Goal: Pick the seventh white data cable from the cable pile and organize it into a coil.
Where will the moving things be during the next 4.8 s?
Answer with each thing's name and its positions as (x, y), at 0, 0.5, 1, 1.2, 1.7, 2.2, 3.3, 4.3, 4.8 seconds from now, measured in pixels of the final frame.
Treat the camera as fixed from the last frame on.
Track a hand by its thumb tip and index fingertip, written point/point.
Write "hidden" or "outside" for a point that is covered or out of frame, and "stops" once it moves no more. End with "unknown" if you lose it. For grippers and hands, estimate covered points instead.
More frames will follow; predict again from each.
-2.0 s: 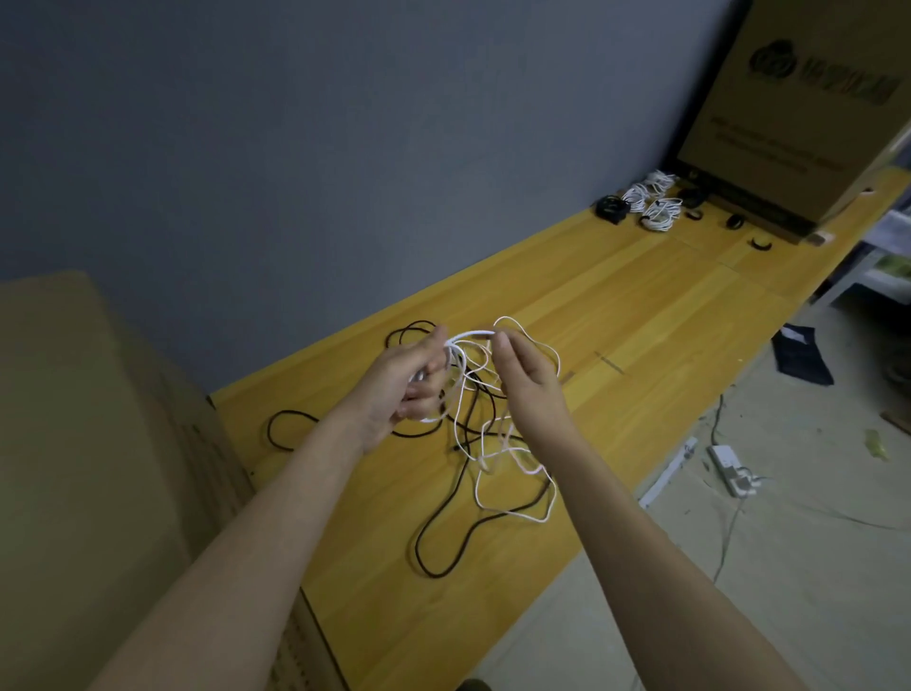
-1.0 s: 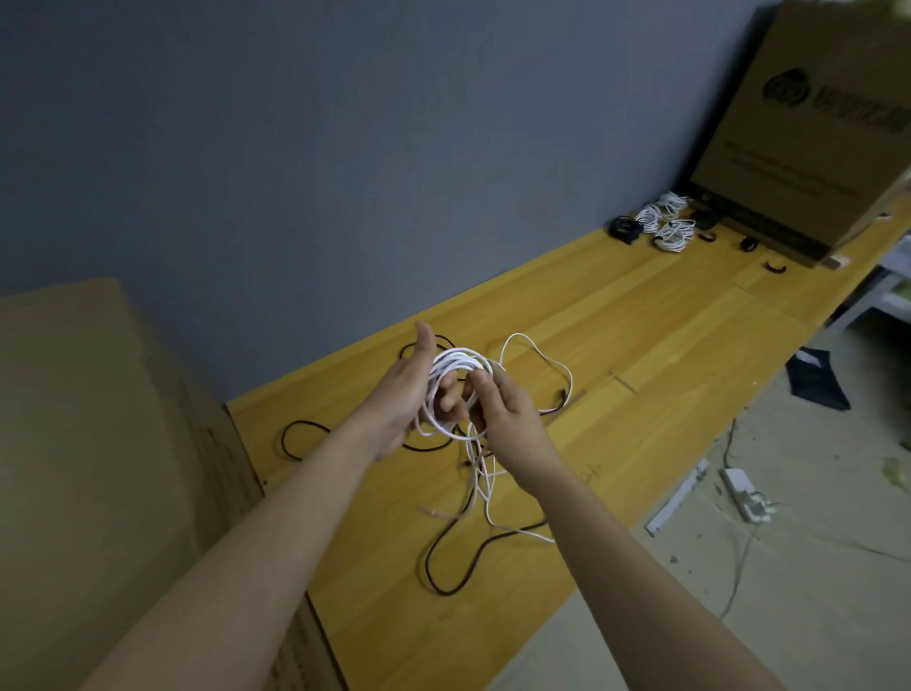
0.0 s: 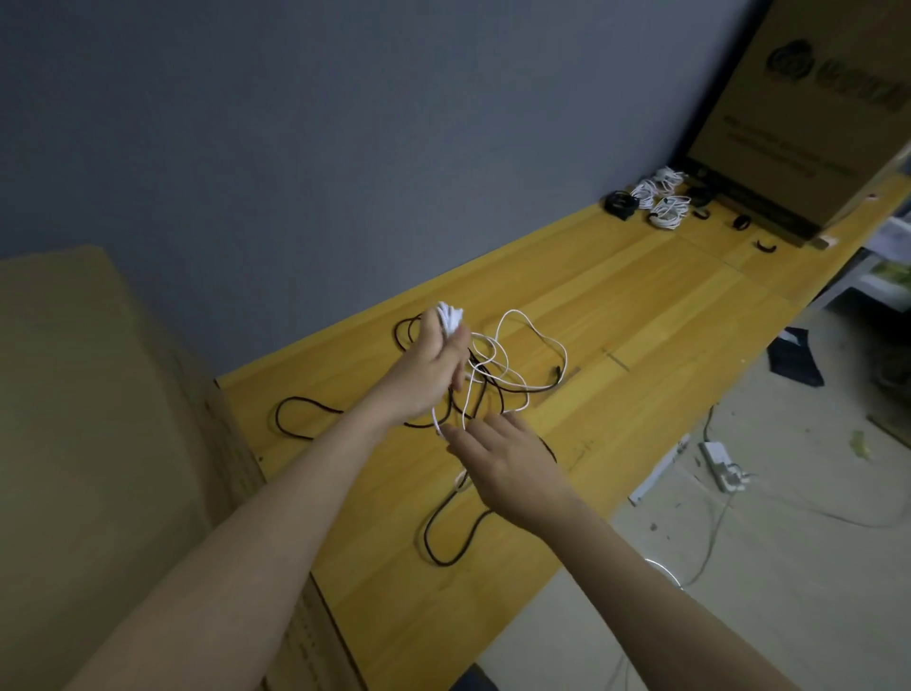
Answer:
white data cable: (450, 335) (479, 369) (445, 329) (459, 340) (440, 327) (477, 370) (467, 367) (471, 383) (555, 386)
left hand: (468, 321)/(461, 338) (504, 361)/(479, 389) (459, 311)/(452, 345) (485, 322)/(471, 361) (441, 303)/(444, 314) (498, 330)/(496, 374) (458, 304)/(463, 363) (467, 308)/(470, 368) (580, 357)/(549, 386)
right hand: (454, 446)/(448, 436) (534, 382)/(536, 376) (569, 393)/(556, 403) (588, 351)/(569, 366) (471, 458)/(473, 438) (495, 331)/(494, 328) (485, 327)/(459, 358) (501, 354)/(478, 351) (563, 371)/(547, 386)

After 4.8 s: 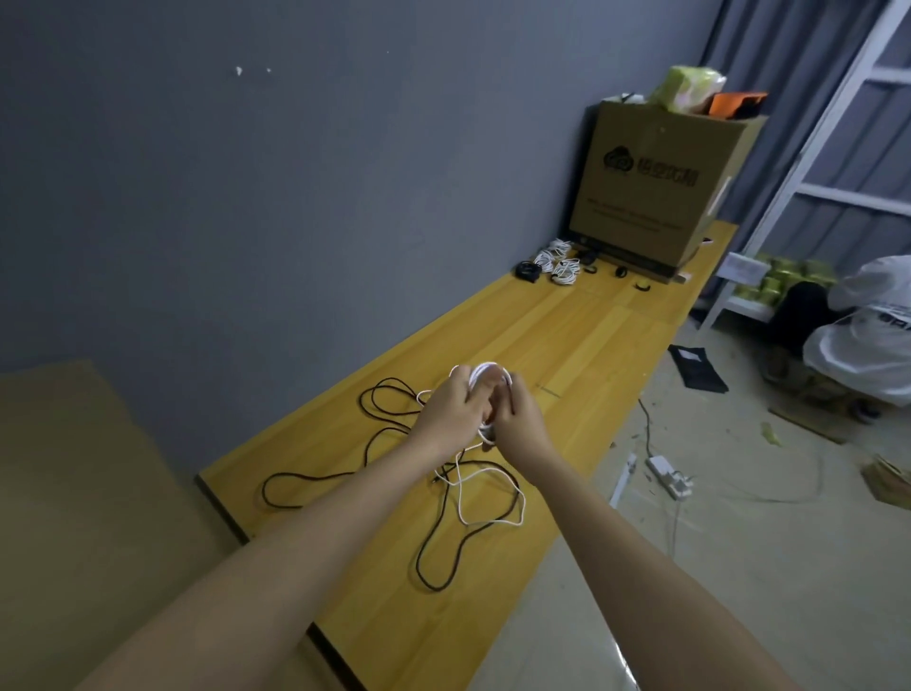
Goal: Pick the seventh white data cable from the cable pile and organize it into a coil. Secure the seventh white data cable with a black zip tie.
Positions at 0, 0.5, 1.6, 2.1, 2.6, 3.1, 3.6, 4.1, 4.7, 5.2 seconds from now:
white data cable: (490, 392) (630, 380) (668, 265) (676, 268) (645, 267) (643, 270) (627, 269) (635, 278) (638, 270) (644, 282)
left hand: (498, 365)/(486, 394) (624, 350)/(609, 373) (662, 250)/(664, 261) (654, 263)/(647, 272) (604, 266)/(604, 269) (619, 263)/(615, 267) (615, 263)/(614, 262) (614, 269)/(612, 272) (627, 250)/(620, 256) (635, 268)/(630, 275)
right hand: (493, 382)/(486, 396) (650, 357)/(623, 367) (672, 259)/(663, 265) (682, 262)/(676, 262) (647, 259)/(646, 263) (645, 262)/(641, 265) (626, 262)/(620, 264) (633, 271)/(627, 272) (637, 262)/(630, 265) (642, 275)/(635, 277)

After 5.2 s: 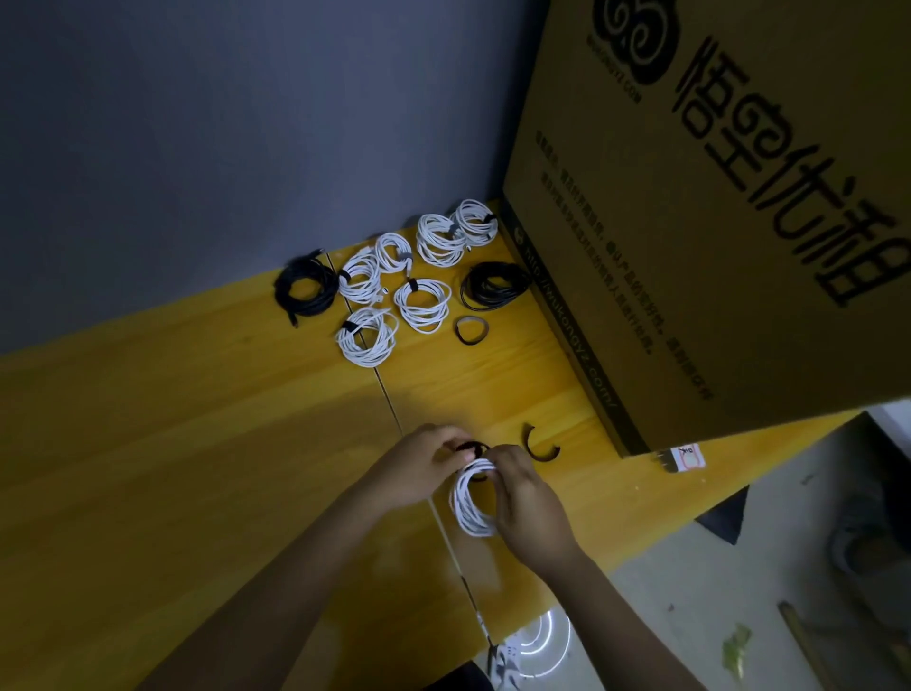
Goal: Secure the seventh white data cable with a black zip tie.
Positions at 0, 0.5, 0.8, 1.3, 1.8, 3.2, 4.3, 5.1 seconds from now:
white data cable: (477, 497) (487, 492) (486, 480) (465, 489) (452, 467) (437, 460) (416, 450) (425, 428)
black cable tie: (474, 449) (478, 435) (461, 457) (442, 435) (453, 441) (424, 386) (447, 378) (449, 399)
left hand: (475, 449)/(474, 445) (472, 425)/(478, 437) (472, 428)/(477, 451) (440, 415)/(444, 433) (455, 458)/(447, 418) (442, 396)/(447, 398) (430, 407)/(430, 405) (437, 383)/(441, 380)
right hand: (490, 472)/(480, 457) (502, 463)/(485, 444) (501, 449)/(482, 438) (482, 450)/(454, 437) (474, 431)/(443, 427) (467, 407)/(434, 398) (451, 373)/(437, 383) (450, 396)/(450, 375)

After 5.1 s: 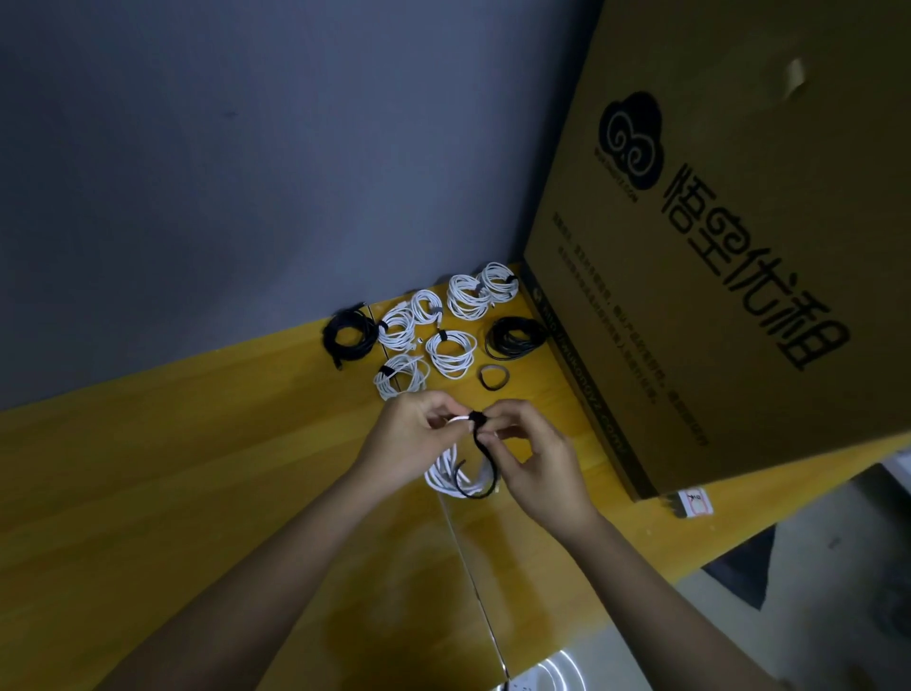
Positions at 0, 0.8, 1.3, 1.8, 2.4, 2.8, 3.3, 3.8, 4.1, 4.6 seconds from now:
white data cable: (460, 459) (472, 457) (486, 475) (488, 489) (478, 462) (474, 470) (473, 464) (470, 465) (462, 458) (468, 462)
black cable tie: (481, 435) (494, 431) (484, 433) (475, 431) (488, 441) (479, 438) (478, 432) (476, 417) (474, 406) (475, 414)
left hand: (470, 421)/(474, 418) (474, 441)/(490, 440) (465, 413)/(488, 419) (472, 406)/(484, 401) (473, 407)/(493, 408) (485, 437)/(491, 418) (485, 427)/(483, 422) (476, 425)/(483, 408) (469, 421)/(472, 412) (475, 420)/(478, 399)
right hand: (481, 432)/(482, 414) (488, 433)/(489, 416) (486, 449)/(473, 430) (478, 460)/(496, 457) (487, 431)/(500, 438) (483, 440)/(501, 437) (464, 451)/(481, 407) (463, 441)/(470, 407) (473, 433)/(483, 396) (476, 432)/(476, 406)

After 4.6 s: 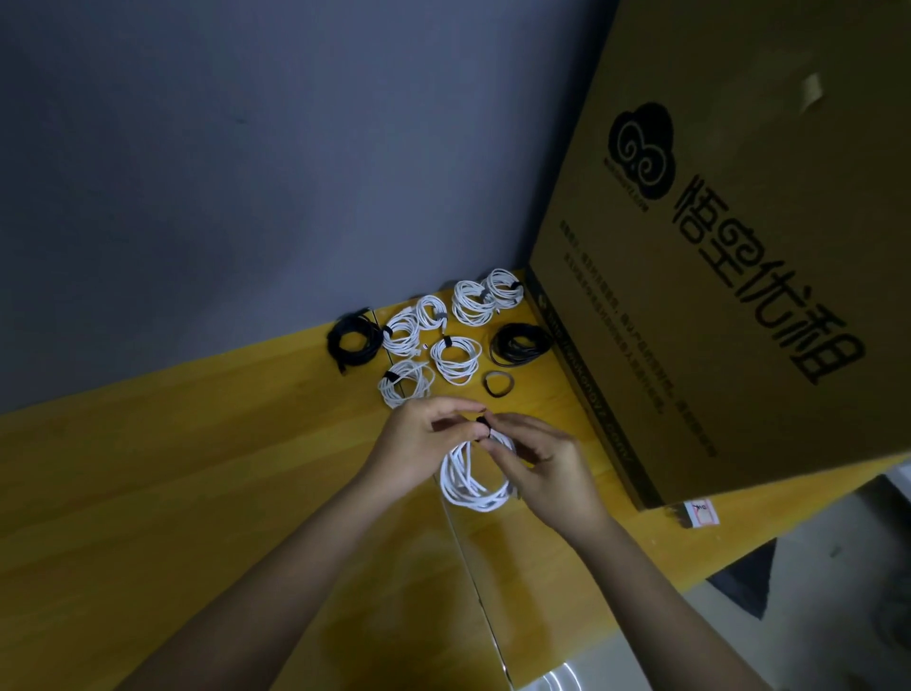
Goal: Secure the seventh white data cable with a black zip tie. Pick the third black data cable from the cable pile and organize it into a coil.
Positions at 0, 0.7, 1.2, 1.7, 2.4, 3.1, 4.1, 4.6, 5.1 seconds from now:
white data cable: (477, 472) (523, 427) (537, 401) (547, 388) stops
black cable tie: (483, 423) (524, 407) (545, 386) (552, 375) stops
left hand: (484, 429)/(487, 408) (524, 393)/(521, 394) (490, 395)/(500, 391) (487, 406)/(485, 407) outside outside outside outside unknown
right hand: (485, 441)/(484, 415) (533, 418)/(521, 399) (536, 423)/(536, 403) (543, 437)/(541, 424) (41, 543)/(57, 524) outside outside outside unknown

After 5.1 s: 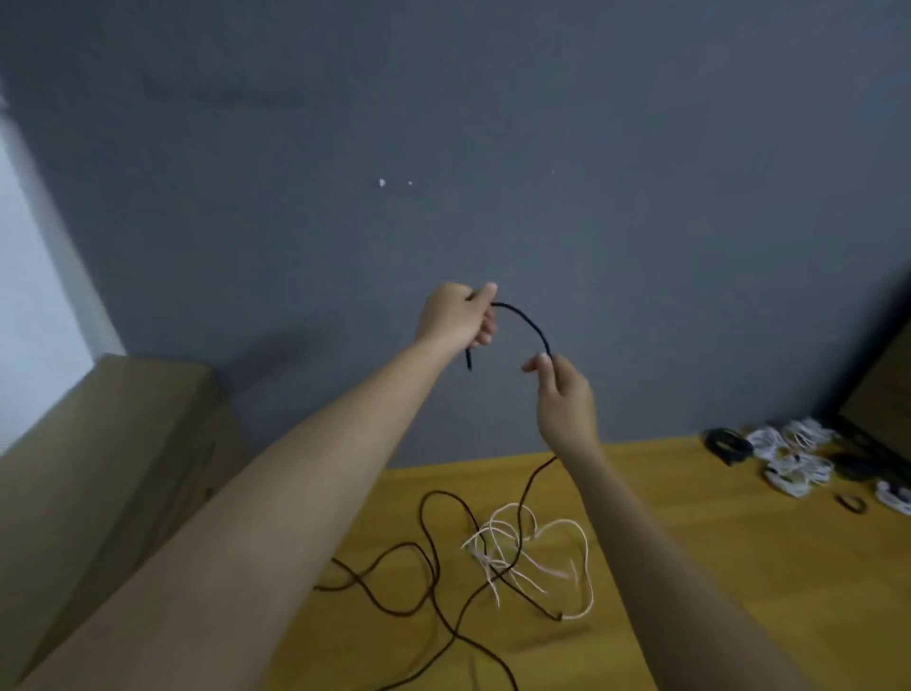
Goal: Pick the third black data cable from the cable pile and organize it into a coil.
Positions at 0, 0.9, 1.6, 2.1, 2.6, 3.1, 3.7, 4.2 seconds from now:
black data cable: (477, 527) (332, 569) (364, 609) (337, 619) (361, 594) (381, 595) (342, 595) (366, 576)
left hand: (490, 281)/(493, 317) (329, 449)/(338, 476) (354, 532)/(360, 546) (375, 576)/(377, 580) (371, 551)/(388, 593) (372, 538)/(383, 564) (379, 573)/(394, 596) (363, 512)/(357, 551)
right hand: (544, 354)/(524, 372) (418, 464)/(420, 482) outside/(375, 652) (308, 686)/(329, 683) (428, 546)/(421, 538) (383, 668)/(378, 664) (334, 606)/(357, 608) (426, 586)/(403, 590)

